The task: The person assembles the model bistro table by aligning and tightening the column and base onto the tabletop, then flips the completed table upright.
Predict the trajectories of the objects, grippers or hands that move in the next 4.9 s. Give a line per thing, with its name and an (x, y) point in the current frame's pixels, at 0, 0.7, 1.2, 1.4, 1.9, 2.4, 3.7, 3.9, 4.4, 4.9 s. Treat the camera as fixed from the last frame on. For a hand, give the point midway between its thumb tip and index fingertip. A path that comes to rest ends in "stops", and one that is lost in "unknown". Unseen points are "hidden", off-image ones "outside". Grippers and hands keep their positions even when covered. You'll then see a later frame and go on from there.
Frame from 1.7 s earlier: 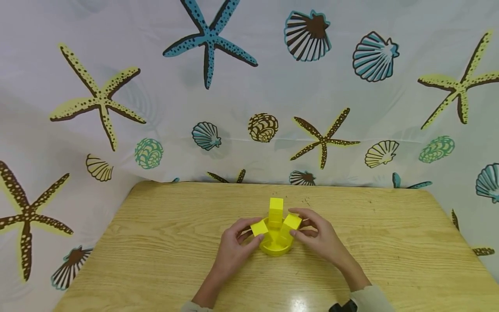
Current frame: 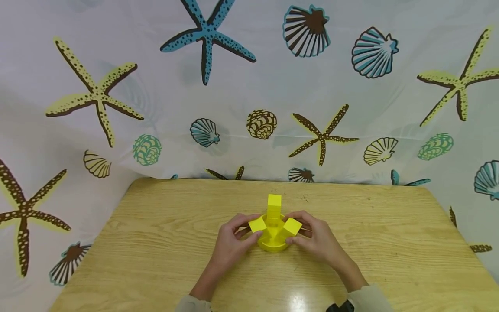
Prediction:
yellow round model tabletop with legs: (274, 233) (274, 233) (274, 233) (274, 233) (274, 233) (276, 231) (280, 219) (281, 217) (281, 218) (281, 223)
yellow square table leg: (288, 231) (287, 231) (288, 231) (288, 230) (288, 231) (290, 226) (296, 199) (298, 199) hidden hidden
right hand: (270, 221) (269, 220) (266, 220) (266, 222) (266, 222) (269, 222) (279, 214) stops

